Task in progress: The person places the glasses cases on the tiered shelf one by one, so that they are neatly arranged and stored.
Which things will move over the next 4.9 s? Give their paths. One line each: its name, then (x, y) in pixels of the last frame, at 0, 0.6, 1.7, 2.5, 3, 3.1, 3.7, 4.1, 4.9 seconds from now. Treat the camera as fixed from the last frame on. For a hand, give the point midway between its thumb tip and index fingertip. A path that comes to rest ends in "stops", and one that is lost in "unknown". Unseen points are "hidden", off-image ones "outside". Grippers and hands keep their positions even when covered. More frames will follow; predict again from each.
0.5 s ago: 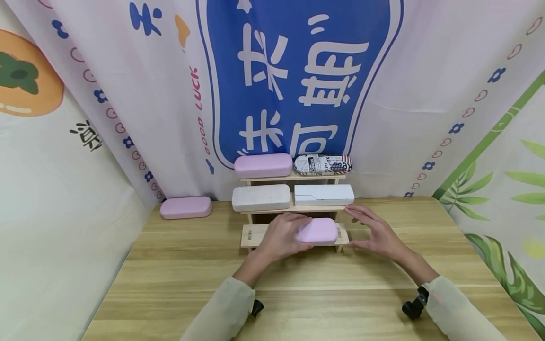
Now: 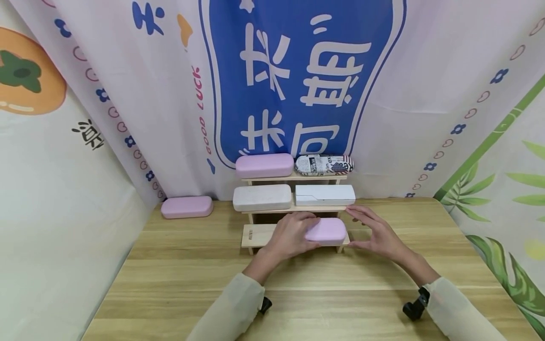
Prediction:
pink glasses case: (317, 231) (322, 230) (328, 229) stops
left hand: (312, 232) (318, 230) (324, 229) (319, 233) (312, 236) (310, 236) (288, 231) (269, 226) (227, 208)

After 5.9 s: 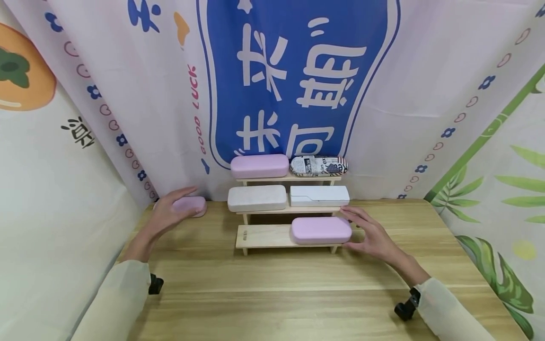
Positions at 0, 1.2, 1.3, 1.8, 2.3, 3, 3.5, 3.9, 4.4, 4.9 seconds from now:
pink glasses case: (181, 207) (181, 207) (181, 208) (180, 209) (181, 214) (181, 221) (182, 225) (184, 228) (187, 233) (191, 235)
left hand: (191, 199) (183, 208) (183, 208) (182, 209) (181, 214) (179, 221) (178, 224) (179, 228) (181, 231) (184, 235)

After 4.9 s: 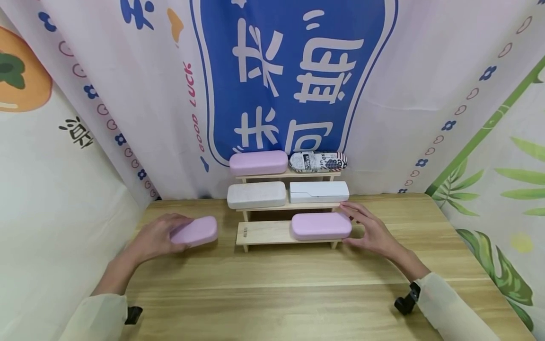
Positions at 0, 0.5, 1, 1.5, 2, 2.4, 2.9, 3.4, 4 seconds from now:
pink glasses case: (190, 233) (198, 234) (210, 234) (226, 232) (238, 230) (247, 230) (256, 230) (260, 229) (261, 229)
left hand: (185, 233) (191, 234) (204, 234) (221, 232) (232, 231) (241, 231) (251, 231) (254, 229) (256, 229)

